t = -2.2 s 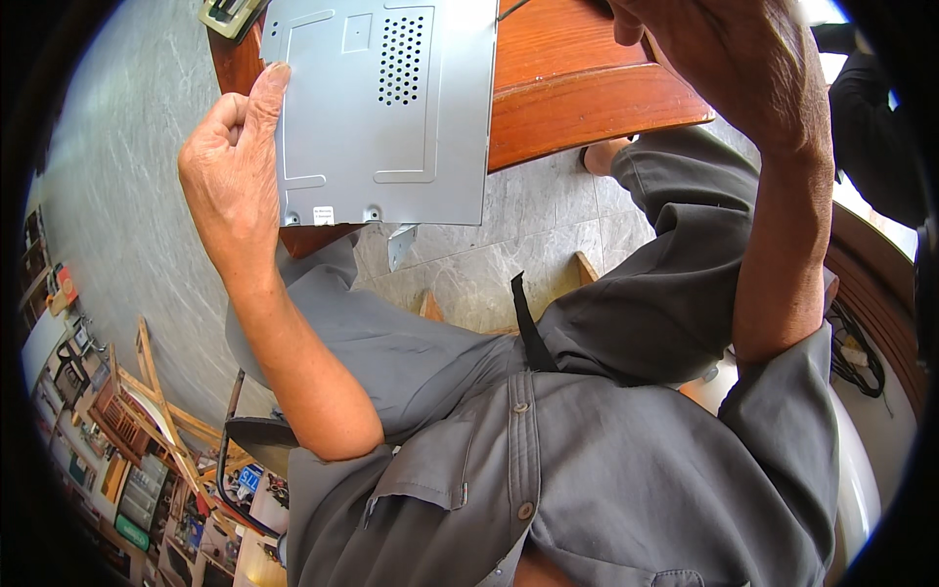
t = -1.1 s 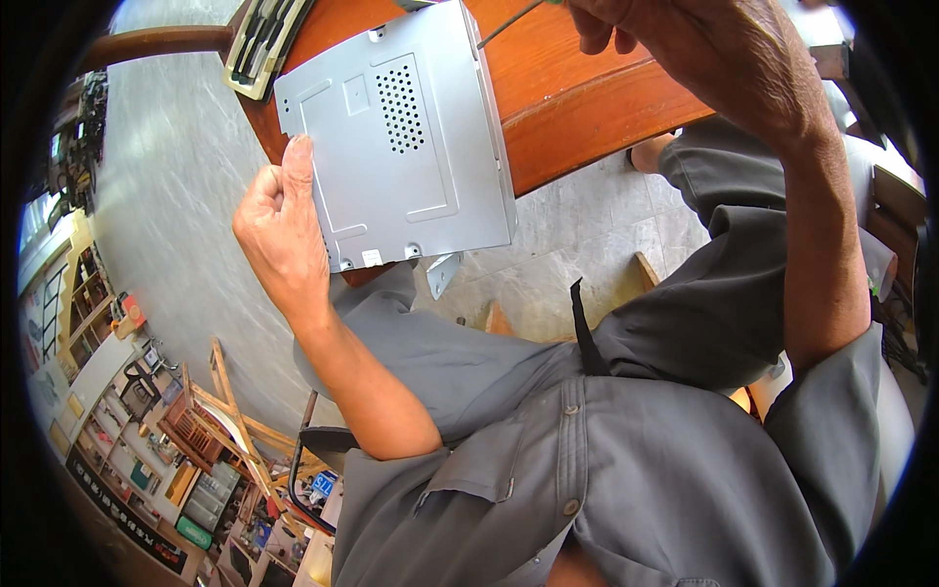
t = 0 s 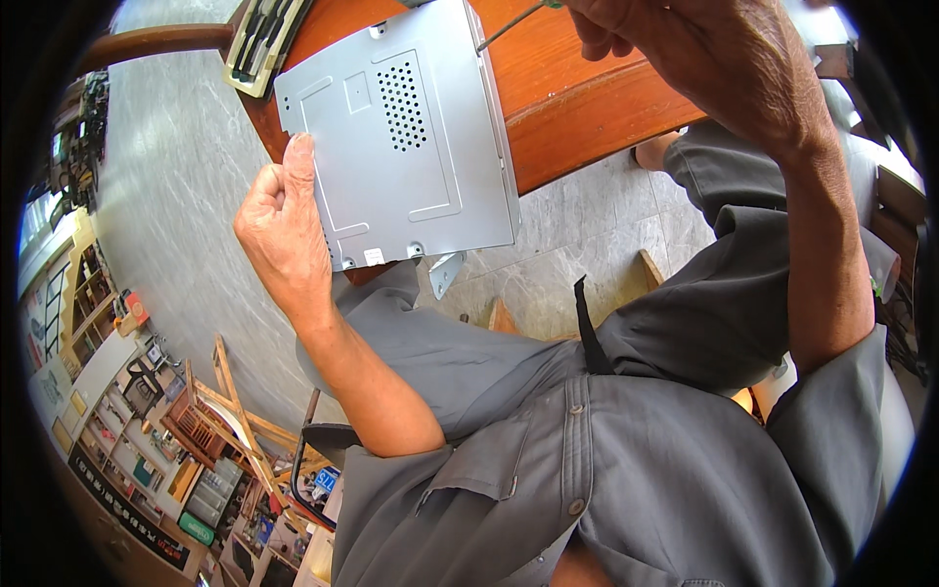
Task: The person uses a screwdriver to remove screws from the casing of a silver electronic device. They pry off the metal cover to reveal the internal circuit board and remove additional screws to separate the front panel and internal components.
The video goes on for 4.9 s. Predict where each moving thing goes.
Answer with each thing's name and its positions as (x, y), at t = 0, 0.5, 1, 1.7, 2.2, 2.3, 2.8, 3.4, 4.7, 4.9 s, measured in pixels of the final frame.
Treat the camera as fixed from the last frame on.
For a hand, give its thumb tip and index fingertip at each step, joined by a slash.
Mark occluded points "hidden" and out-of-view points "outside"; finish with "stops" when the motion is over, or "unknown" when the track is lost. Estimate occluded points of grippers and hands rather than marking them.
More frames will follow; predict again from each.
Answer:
silver perforated metal cover: (396, 141) (396, 141) (393, 142) (394, 139) (396, 135) (395, 135) (393, 135) (395, 137) (392, 119) (393, 111)
metal device chassis with green circuit board: (445, 261) (445, 261) (444, 262) (445, 260) (447, 256) (446, 257) (444, 253) (450, 245) (469, 186) (474, 178)
green and black screwdriver: (549, 4) (540, 7) (521, 15) (484, 29) (483, 25) (480, 26) (527, 33) (555, 79) (518, 43) (519, 36)
right hand: outside outside outside outside outside outside (549, 30)/(552, 18) (561, 101)/(551, 57) (513, 65)/(492, 24) (509, 54)/(484, 10)

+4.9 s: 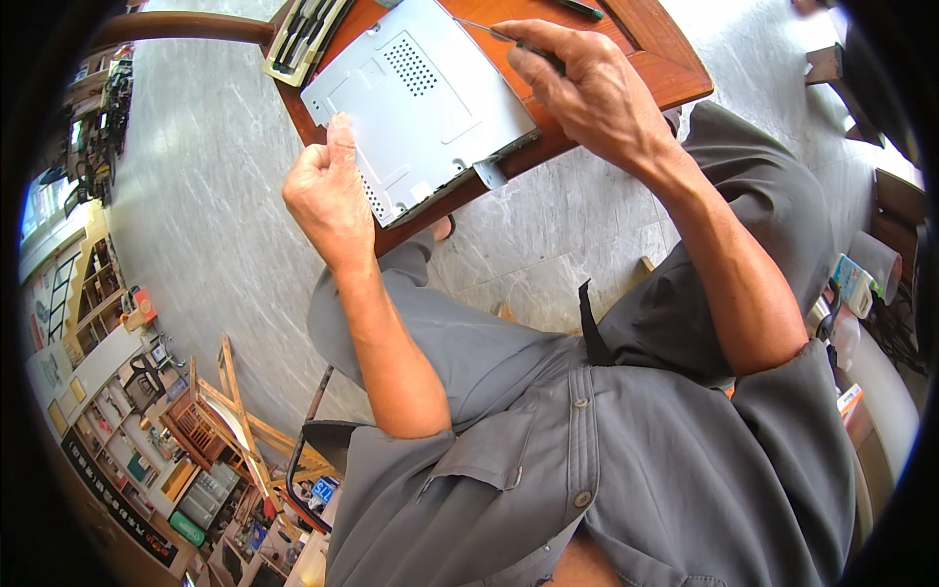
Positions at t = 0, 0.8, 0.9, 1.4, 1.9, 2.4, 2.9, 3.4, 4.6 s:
metal device chassis with green circuit board: (481, 167) (461, 177) (459, 175) (462, 168) (468, 152) (460, 168) (462, 168) (462, 166) (474, 157)
green and black screwdriver: (518, 43) (513, 42) (513, 41) (514, 36) (587, 107) (516, 123) (496, 158) (519, 155) (605, 143)
left hand: (342, 116)/(346, 173) (344, 134)/(357, 163) (347, 141)/(357, 166) (364, 170)/(378, 184) (362, 171)/(376, 163) (373, 176)/(386, 163) (366, 176)/(379, 168) (367, 172)/(377, 160) (353, 179)/(386, 166)
right hand: (510, 56)/(490, 23) (508, 54)/(515, 36) (506, 53)/(514, 33) (508, 44)/(511, 26) (577, 137)/(572, 101) (510, 139)/(522, 115) (500, 157)/(509, 145) (504, 164)/(518, 143) (588, 149)/(578, 119)

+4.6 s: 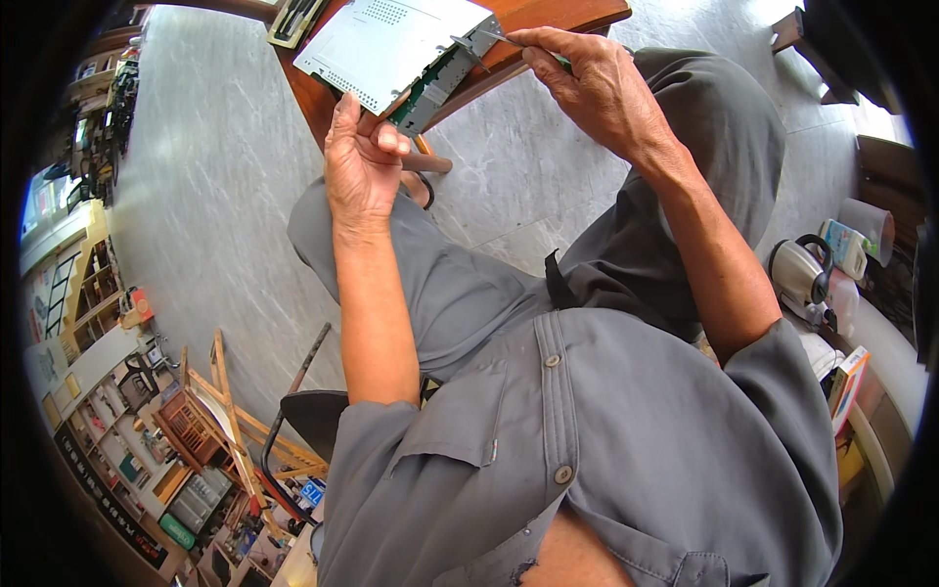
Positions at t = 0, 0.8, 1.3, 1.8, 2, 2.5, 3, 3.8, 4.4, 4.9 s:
silver perforated metal cover: (386, 44) (390, 44) (392, 43) (391, 43) (391, 41) (396, 44) (367, 56) (289, 78) (308, 34) outside
metal device chassis with green circuit board: (440, 82) (442, 83) (441, 82) (441, 82) (442, 80) (443, 85) (430, 73) (384, 57) (406, 31) (309, 9)
green and black screwdriver: (543, 53) (537, 60) (510, 45) (534, 52) (509, 36) (533, 47) (490, 35) (493, 43) outside outside
left hand: (340, 99)/(368, 90) (355, 95)/(379, 87) (372, 95)/(382, 99) (372, 96)/(384, 101) (373, 94)/(386, 97) (371, 96)/(384, 97) (332, 118)/(342, 119) (285, 157)/(296, 147) (277, 124)/(296, 110) (305, 7)/(324, 7)
right hand: (526, 53)/(520, 40) (523, 39)/(494, 53) (509, 51)/(500, 34) (519, 30)/(499, 38) (508, 46)/(512, 39) (510, 27)/(484, 42) (488, 48)/(488, 61) (462, 72)/(471, 38) outside outside

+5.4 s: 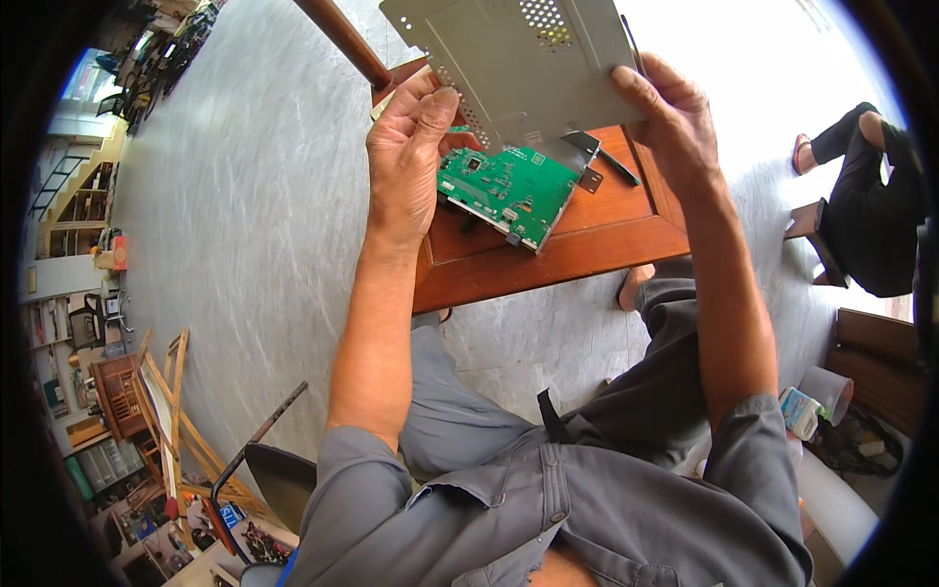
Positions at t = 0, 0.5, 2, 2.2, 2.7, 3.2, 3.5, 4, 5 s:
silver perforated metal cover: (521, 59) (399, 170) (425, 129) (427, 127) (422, 121) (506, 83) (526, 82) (569, 87) (500, 137)
green and black screwdriver: (634, 47) (438, 240) (516, 176) (519, 176) (562, 161) (626, 113) (637, 94) (665, 83) hidden
left hand: (446, 89)/(461, 76) (358, 115)/(407, 72) (320, 126)/(382, 94) (319, 123)/(383, 93) (304, 136)/(386, 64) (424, 108)/(423, 73) (425, 106)/(432, 73) (401, 115)/(410, 111) (434, 157)/(448, 181)
right hand: (611, 76)/(599, 60) (480, 231)/(446, 206) (526, 171)/(510, 150) (528, 171)/(512, 150) (540, 152)/(535, 127) (589, 109)/(579, 118) (608, 96)/(594, 103) (644, 88)/(626, 96) (545, 79)/(566, 97)

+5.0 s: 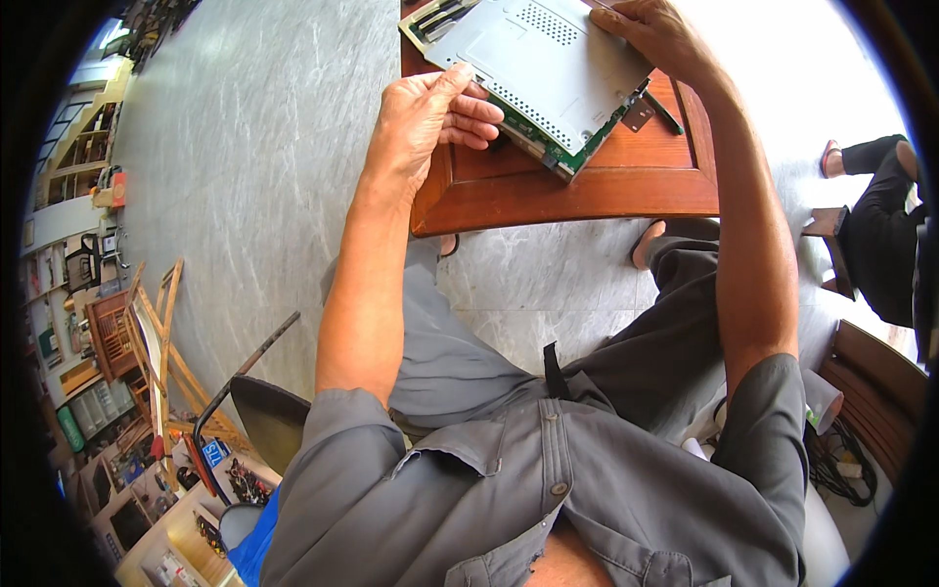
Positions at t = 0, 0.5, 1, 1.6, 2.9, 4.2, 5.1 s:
silver perforated metal cover: (543, 62) (546, 83) (544, 88) (544, 90) (514, 109) (526, 102) (509, 20)
metal device chassis with green circuit board: (558, 151) (558, 151) (558, 151) (552, 162) (577, 166) (575, 106) (575, 106)
green and black screwdriver: hidden hidden hidden hidden (635, 98) (612, 91) (662, 74)
left hand: (470, 68)/(481, 99) (493, 100)/(500, 125) (519, 117)/(521, 146) (526, 125)/(529, 154) (437, 81)/(425, 85) (438, 67)/(441, 70) (415, 42)/(428, 29)
right hand: (596, 15)/(616, 37) (594, 34)/(602, 40) (602, 35)/(610, 51) (606, 42)/(605, 40) (625, 102)/(618, 107) (601, 93)/(588, 70) (652, 27)/(617, 51)

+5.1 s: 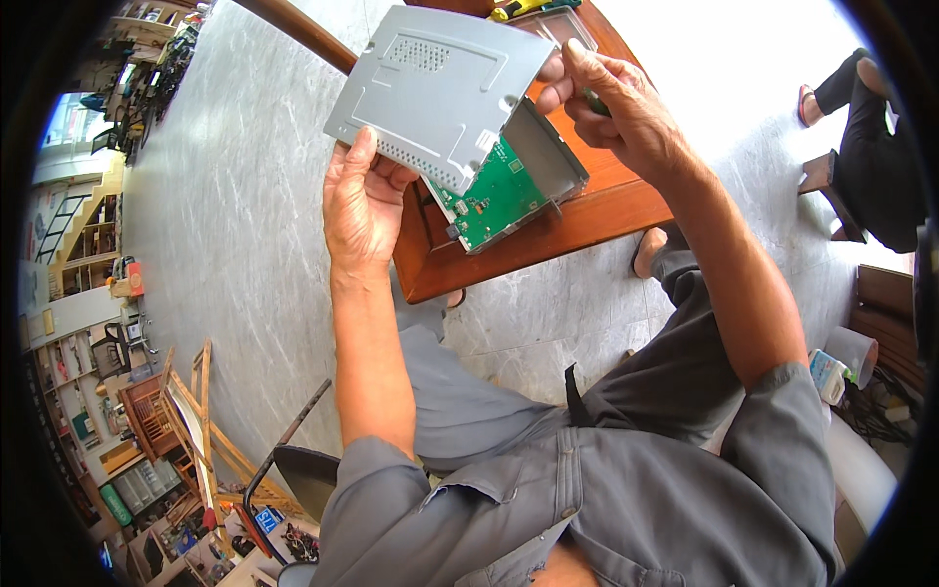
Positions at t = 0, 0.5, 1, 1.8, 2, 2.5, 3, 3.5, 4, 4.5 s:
silver perforated metal cover: (437, 91) (480, 53) (714, 37) (765, 62) (777, 67) (775, 82) (748, 66) (780, 83) (807, 100) (755, 202)
metal device chassis with green circuit board: (502, 179) (502, 179) (502, 179) (512, 175) (523, 183) (530, 188) (544, 190) (531, 166) (528, 169) (553, 159)
green and black screwdriver: (593, 98) (613, 63) (722, 58) (782, 70) (796, 80) (799, 95) (780, 76) (797, 104) (811, 111) hidden
left hand: (364, 133)/(373, 115) (431, 105)/(433, 81) (388, 96)/(396, 97) (431, 142)/(421, 124) (442, 149)/(438, 146) (464, 133)/(455, 120) (565, 146)/(526, 152) (534, 119)/(484, 143) (534, 233)/(527, 122) (526, 209)/(516, 113)
right hand: (567, 55)/(546, 87) (595, 30)/(589, 39) (720, 29)/(708, 29) (788, 57)/(790, 70) (799, 66)/(803, 80) (801, 77)/(804, 90) (793, 66)/(789, 71) (800, 68)/(802, 80) (818, 93)/(815, 98) (763, 225)/(760, 229)

